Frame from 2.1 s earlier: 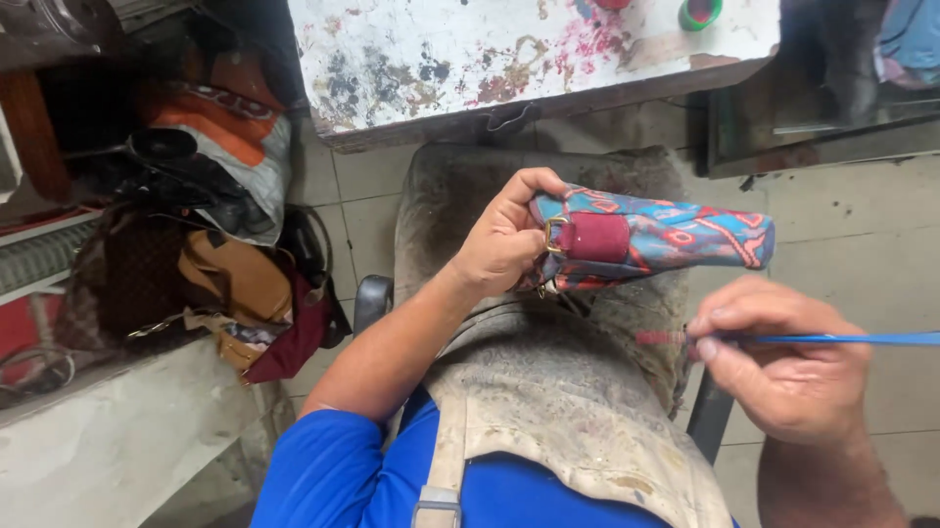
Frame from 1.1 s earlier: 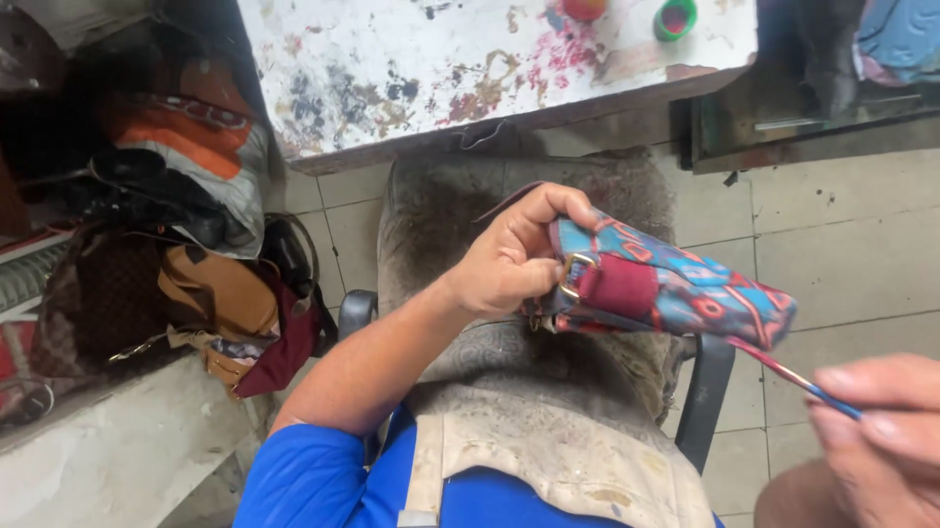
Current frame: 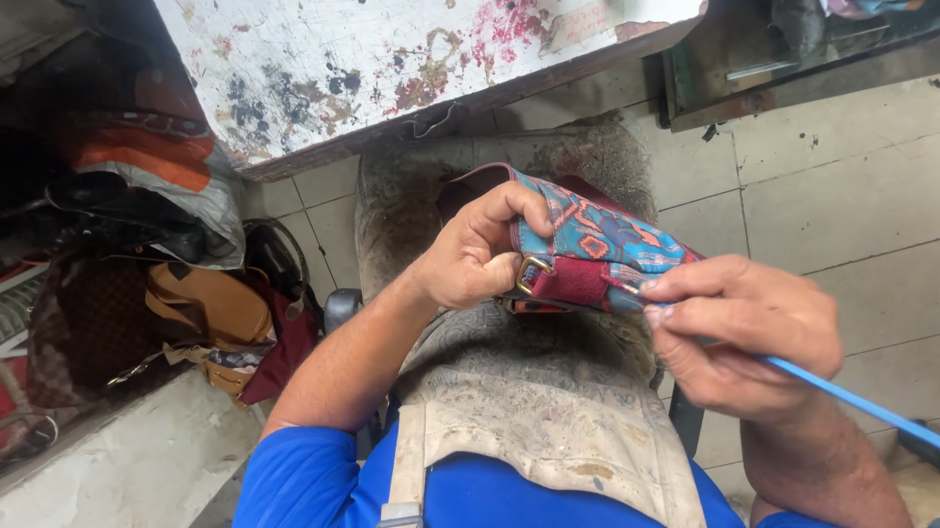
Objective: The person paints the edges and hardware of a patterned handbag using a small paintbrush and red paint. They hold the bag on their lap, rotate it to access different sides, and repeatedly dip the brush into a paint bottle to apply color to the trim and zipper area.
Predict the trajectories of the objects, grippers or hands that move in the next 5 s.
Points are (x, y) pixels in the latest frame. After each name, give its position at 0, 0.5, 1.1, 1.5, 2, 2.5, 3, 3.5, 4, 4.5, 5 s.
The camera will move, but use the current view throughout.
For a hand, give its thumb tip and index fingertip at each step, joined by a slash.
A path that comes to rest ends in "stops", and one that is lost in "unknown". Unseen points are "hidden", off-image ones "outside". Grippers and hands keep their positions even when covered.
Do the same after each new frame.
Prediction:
blue and red patterned handbag: (580, 242) (571, 239) (566, 245) (572, 247) (549, 183) (570, 192) stops
thin blue paintbrush: (778, 362) (759, 358) (730, 348) (726, 349) (768, 318) (703, 304) (701, 293) (688, 308) (682, 304) (685, 306) (677, 307)
left hand: (529, 261)/(540, 235) (523, 266)/(541, 245) (511, 274)/(553, 251) (511, 278)/(556, 260) (564, 279)/(583, 258) (596, 282)/(611, 248) stops
right hand: (649, 308)/(666, 324) (643, 301)/(657, 321) (615, 309)/(633, 320) (612, 311)/(631, 325) (690, 300)/(715, 307) (640, 288)/(660, 294) (643, 282)/(660, 284) (632, 285)/(645, 296) (630, 279)/(641, 292) (636, 282)/(640, 294) (631, 285)/(632, 295)

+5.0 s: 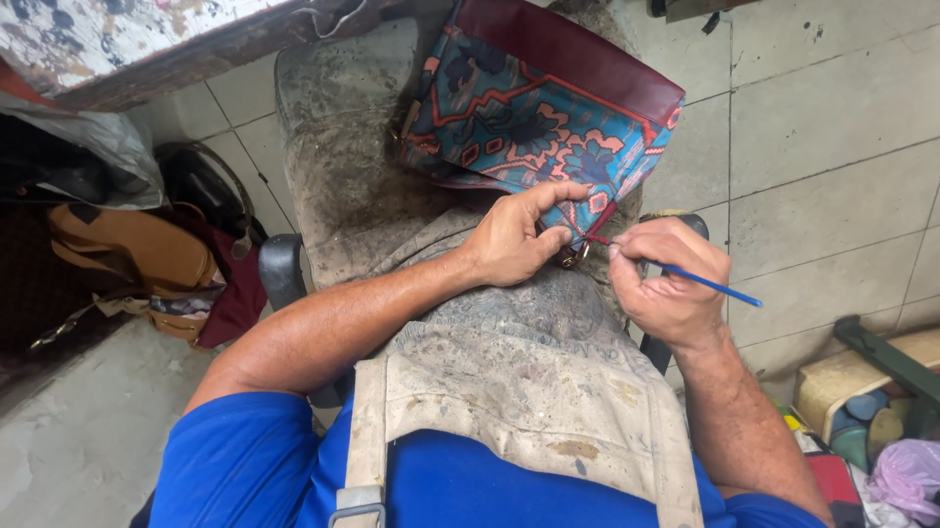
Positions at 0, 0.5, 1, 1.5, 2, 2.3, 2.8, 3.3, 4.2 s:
blue and red patterned handbag: (543, 111) (541, 111) (540, 115) (543, 111) (556, 106) (558, 113) (503, 211) (506, 212) (510, 199)
thin blue paintbrush: (674, 270) (683, 257) (702, 251) (698, 266) (795, 286) (875, 304) (764, 307) (748, 333) (753, 286)
left hand: (568, 233)/(586, 189) (565, 236)/(585, 191) (565, 236)/(586, 191) (563, 234)/(581, 189) (567, 254)/(570, 167) (491, 213)/(489, 86) (411, 243)/(451, 106) (407, 242)/(455, 106) (441, 211)/(491, 101)
right hand: (619, 242)/(621, 256) (627, 231)/(630, 245) (648, 222)/(650, 237) (623, 244)/(641, 257) (700, 238)/(726, 251) (748, 259)/(776, 266) (606, 260)/(625, 274) (590, 297)/(604, 312) (583, 243)/(603, 257)

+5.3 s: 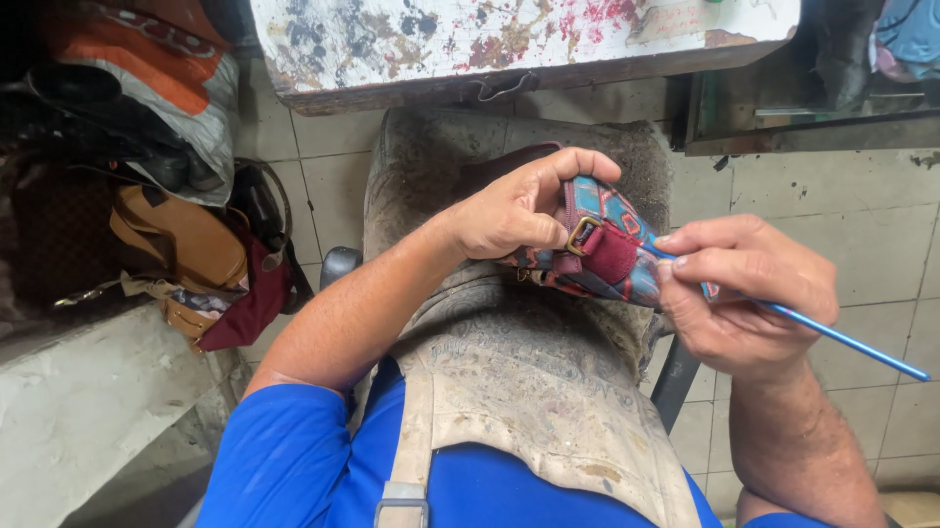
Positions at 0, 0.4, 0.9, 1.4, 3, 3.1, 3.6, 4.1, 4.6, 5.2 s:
blue and red patterned handbag: (602, 238) (625, 252) (622, 238) (632, 236) (436, 223) (441, 227) (315, 239) (115, 354) (215, 309) (275, 238)
thin blue paintbrush: (775, 308) (832, 329) (822, 335) (833, 332) hidden hidden (569, 302) (325, 361) (308, 310) (436, 257)
left hand: (571, 241)/(612, 179) (594, 261)/(618, 201) (620, 296)/(637, 214) (631, 305)/(655, 215) (392, 289)/(377, 228) (402, 296)/(404, 258) (246, 289)/(274, 263) (1, 415)/(33, 354) (263, 332)/(236, 296) (295, 258)/(306, 218)
right hand: (657, 260)/(677, 270) (750, 297)/(782, 307) (711, 285)/(738, 297) (716, 270)/(735, 289) unknown

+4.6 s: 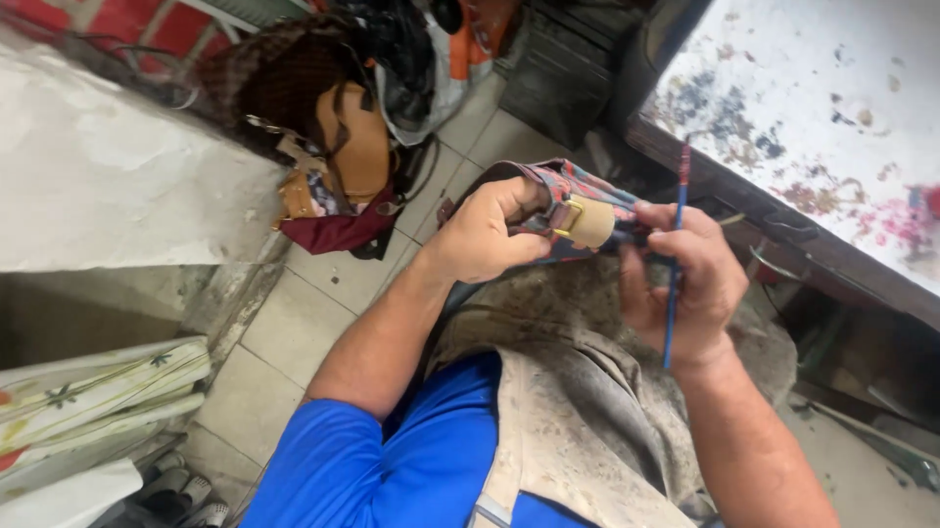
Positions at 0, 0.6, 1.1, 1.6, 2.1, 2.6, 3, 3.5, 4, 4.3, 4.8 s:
blue and red patterned handbag: (573, 208) (650, 197) (652, 200) (659, 192) (651, 185) (640, 195) (638, 256) (650, 261) (669, 265) stops
thin blue paintbrush: (676, 255) (859, 282) outside outside outside (939, 359) (831, 372) (826, 402) (813, 411) (819, 416) (814, 426)
left hand: (564, 248)/(578, 212) (664, 218)/(676, 201) (646, 181)/(644, 200) (655, 190)/(671, 190) (650, 193)/(671, 195) (649, 221)/(666, 234) (642, 324)/(655, 314) (661, 316)/(674, 321) (659, 333)/(674, 349) (649, 340)/(669, 346) (652, 339)/(674, 335)
right hand: (628, 241)/(652, 242) (819, 296)/(831, 263) outside outside outside outside/(923, 344) (777, 348)/(796, 362) (779, 378)/(795, 386) (762, 380)/(771, 391) (757, 378)/(769, 391) (751, 390)/(761, 399)

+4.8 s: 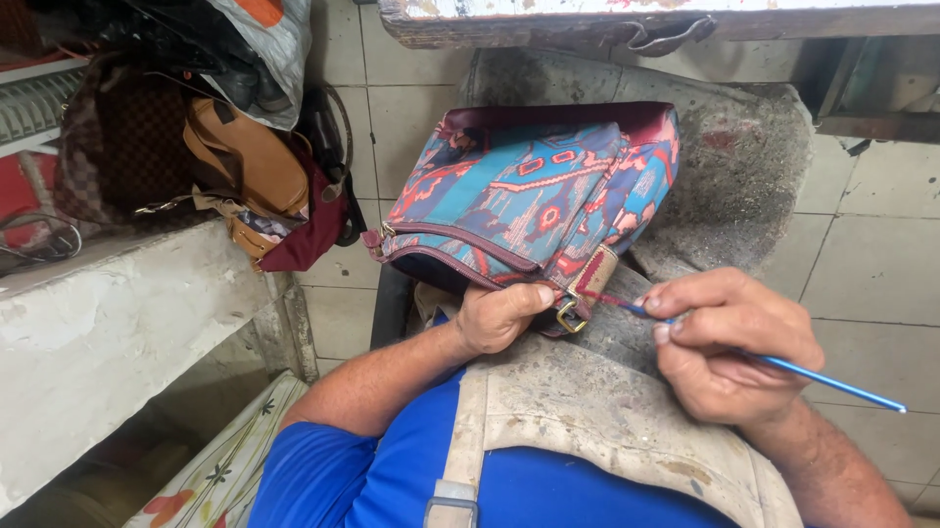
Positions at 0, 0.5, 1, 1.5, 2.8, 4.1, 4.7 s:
thin blue paintbrush: (743, 352) (752, 344) (744, 355) (767, 308) (764, 304) (739, 333) (744, 326)
left hand: (551, 289)/(577, 266) (555, 295)/(587, 304) (559, 297)/(588, 309) (555, 295)/(574, 288) (557, 298)/(585, 302) (559, 295)/(575, 271) (560, 300)/(587, 301)
right hand: (657, 331)/(673, 337) (662, 314)/(680, 327) (650, 329)/(667, 336) (682, 280)/(705, 291) (688, 282)/(728, 287) (653, 298)/(683, 315) (657, 286)/(682, 307)

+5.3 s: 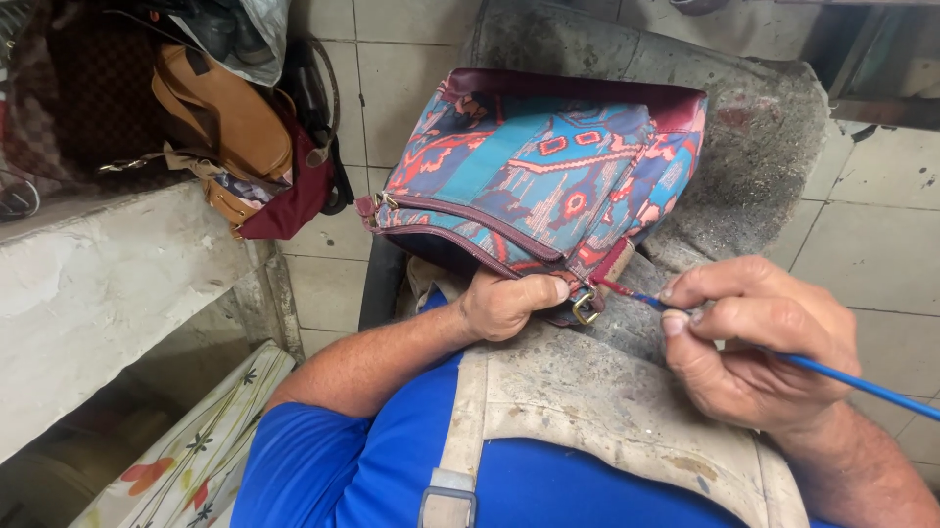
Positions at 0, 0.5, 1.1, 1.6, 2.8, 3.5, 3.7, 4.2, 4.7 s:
thin blue paintbrush: (775, 353) (769, 342) (766, 343) (770, 341) (809, 321) (809, 324) (814, 328) (807, 330) (801, 346)
left hand: (568, 283)/(587, 278) (568, 285)/(581, 279) (569, 283)/(581, 283) (569, 286)/(579, 287) (567, 289)/(596, 298) (563, 284)/(594, 303) (565, 285)/(594, 299) (564, 288)/(591, 287) (558, 284)/(576, 264)
right hand: (672, 315)/(702, 328) (664, 304)/(693, 319) (662, 303)/(686, 320) (664, 299)/(689, 318) (710, 275)/(737, 295) (713, 277)/(739, 297) (716, 283)/(748, 300) (711, 282)/(736, 304) (692, 312)/(717, 321)

